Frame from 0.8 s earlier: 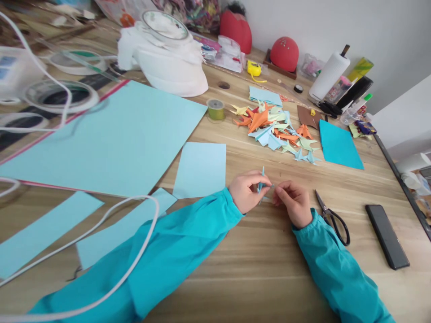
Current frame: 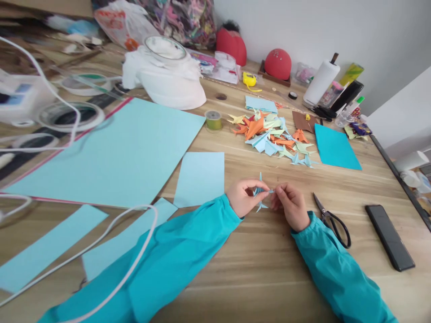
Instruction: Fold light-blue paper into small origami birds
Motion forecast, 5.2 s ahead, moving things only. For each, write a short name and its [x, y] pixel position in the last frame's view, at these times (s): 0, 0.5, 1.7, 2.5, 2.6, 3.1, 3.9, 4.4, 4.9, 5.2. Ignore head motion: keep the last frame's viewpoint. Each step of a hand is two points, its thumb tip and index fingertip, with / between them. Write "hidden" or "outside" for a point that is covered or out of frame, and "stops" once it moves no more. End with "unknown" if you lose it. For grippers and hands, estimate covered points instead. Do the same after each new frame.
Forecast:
small light-blue origami bird: [261, 192] [271, 181] [271, 191] [270, 192] [271, 193] [274, 191] [274, 189] [272, 188] [272, 192] [271, 192]
left hand: [270, 192]/[269, 191] [266, 182]/[271, 173] [271, 196]/[274, 191] [271, 196]/[268, 193] [272, 198]/[268, 195] [271, 192]/[271, 188] [271, 194]/[270, 184] [271, 189]/[267, 186] [273, 191]/[268, 190] [272, 190]/[269, 189]
right hand: [277, 188]/[275, 195] [280, 188]/[280, 183] [278, 193]/[273, 193] [276, 195]/[271, 195] [276, 195]/[273, 195] [280, 191]/[279, 193] [280, 190]/[279, 191] [276, 193]/[280, 186] [275, 195]/[277, 195] [274, 194]/[276, 196]

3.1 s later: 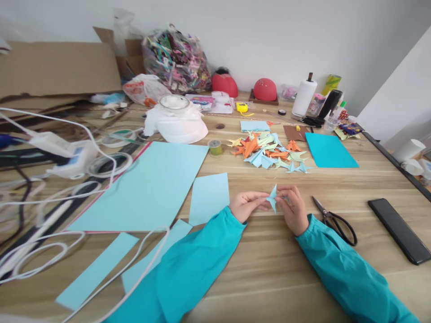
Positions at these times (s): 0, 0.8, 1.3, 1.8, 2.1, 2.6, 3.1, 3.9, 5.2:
small light-blue origami bird: [272, 198] [272, 197] [269, 196] [270, 200] [270, 200] [321, 170] [318, 163] [317, 167] [317, 167]
left hand: [268, 199]/[271, 196] [269, 202]/[270, 193] [268, 196]/[266, 195] [270, 198]/[267, 199] [270, 198]/[268, 198] [267, 194]/[268, 191] [267, 194]/[270, 193] [268, 196]/[270, 194] [216, 219]/[221, 212]
right hand: [278, 197]/[277, 199] [278, 197]/[277, 198] [275, 200]/[278, 193] [273, 202]/[276, 202] [274, 202]/[276, 203] [323, 172]/[323, 174] [322, 165]/[323, 167] [330, 163]/[325, 172] [264, 216]/[276, 221]

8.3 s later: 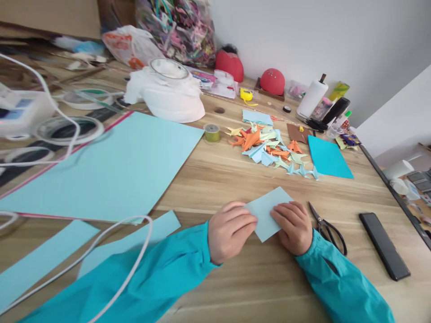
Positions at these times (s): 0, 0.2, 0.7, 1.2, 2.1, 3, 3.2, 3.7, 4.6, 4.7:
small light-blue paper sheet: [269, 213] [265, 210] [263, 212] [260, 200] [260, 209] [262, 213] [262, 214] [262, 213] [257, 211] [257, 211]
left hand: [253, 227]/[260, 229] [244, 217]/[251, 219] [244, 226]/[251, 221] [240, 208]/[244, 208] [273, 256]/[268, 222] [270, 255]/[264, 221] [268, 255]/[263, 221] [269, 258]/[263, 222] [267, 250]/[262, 221] [267, 251]/[262, 221]
right hand: [282, 223]/[269, 216] [274, 224]/[267, 220] [274, 226]/[268, 222] [279, 210]/[279, 205] [281, 210]/[283, 200] [283, 214]/[288, 200] [284, 214]/[286, 204] [284, 213]/[286, 204] [284, 210]/[286, 197] [284, 210]/[286, 198]

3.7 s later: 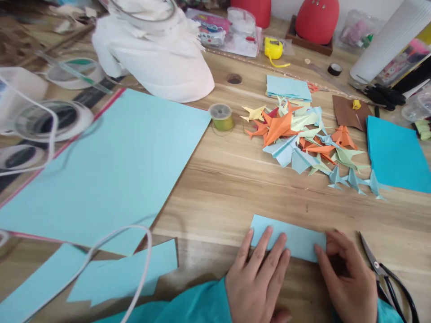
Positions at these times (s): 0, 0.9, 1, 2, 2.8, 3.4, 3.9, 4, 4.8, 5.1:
left hand: [296, 314]/[290, 254] [293, 300]/[288, 252] [293, 301]/[288, 252] [292, 302]/[289, 251] [294, 308]/[289, 249] [294, 308]/[288, 250] [294, 307]/[288, 250] [295, 309]/[288, 250] [295, 299]/[291, 246] [290, 285]/[288, 241]
right hand: [320, 249]/[324, 233] [322, 244]/[327, 227] [322, 244]/[328, 228] [321, 244]/[319, 248] [304, 270]/[291, 255] [299, 270]/[288, 252] [294, 273]/[288, 253] [292, 275]/[289, 253] [285, 279]/[290, 250] [285, 273]/[291, 251]

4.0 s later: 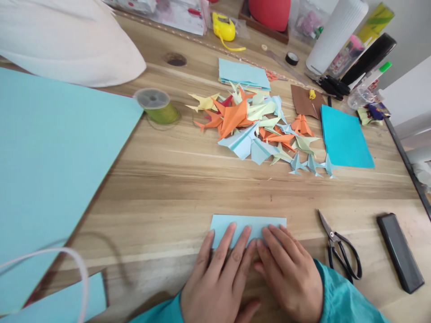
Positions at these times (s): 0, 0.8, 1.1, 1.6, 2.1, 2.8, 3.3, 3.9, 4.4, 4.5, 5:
small light-blue paper sheet: [249, 231] [251, 227] [251, 227] [252, 229] [253, 230] [251, 218] [255, 219] [269, 202] [261, 227] [261, 227] [261, 222]
left hand: [265, 297]/[256, 243] [265, 287]/[259, 238] [260, 275]/[257, 234] [229, 258]/[227, 230] [208, 251]/[220, 229] [257, 233]/[252, 229] [258, 234]/[253, 229] [225, 221]/[228, 214] [258, 247]/[258, 234] [257, 246]/[258, 234] [249, 240]/[254, 229]
right hand: [259, 267]/[256, 247] [252, 272]/[257, 243] [252, 267]/[257, 244] [271, 254]/[272, 248] [284, 254]/[281, 248] [265, 245]/[260, 240] [268, 239]/[256, 237] [290, 217]/[278, 210] [267, 243]/[252, 235] [268, 242]/[253, 235] [276, 230]/[265, 226]

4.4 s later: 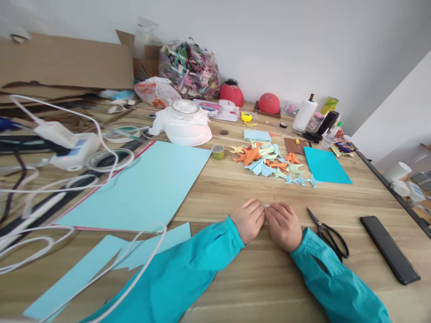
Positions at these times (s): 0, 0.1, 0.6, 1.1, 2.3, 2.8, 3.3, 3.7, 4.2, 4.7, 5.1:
small light-blue paper sheet: [267, 207] [267, 207] [267, 206] [265, 204] [266, 206] [267, 205] [269, 198] [267, 206] [268, 206] [263, 199] [265, 200]
left hand: [265, 215]/[265, 214] [265, 215]/[265, 214] [260, 213]/[263, 211] [257, 210]/[260, 209] [267, 213]/[266, 213] [262, 210]/[263, 209] [249, 196]/[251, 194] [263, 208]/[266, 208] [264, 213]/[266, 214] [253, 203]/[260, 204] [255, 206]/[262, 207]
right hand: [271, 218]/[262, 213] [271, 217]/[262, 214] [276, 213]/[269, 209] [288, 204]/[281, 201] [272, 216]/[264, 216] [280, 212]/[271, 211] [286, 207]/[278, 204] [277, 213]/[268, 211] [276, 215]/[268, 213] [291, 202]/[286, 201] [282, 208]/[273, 203]

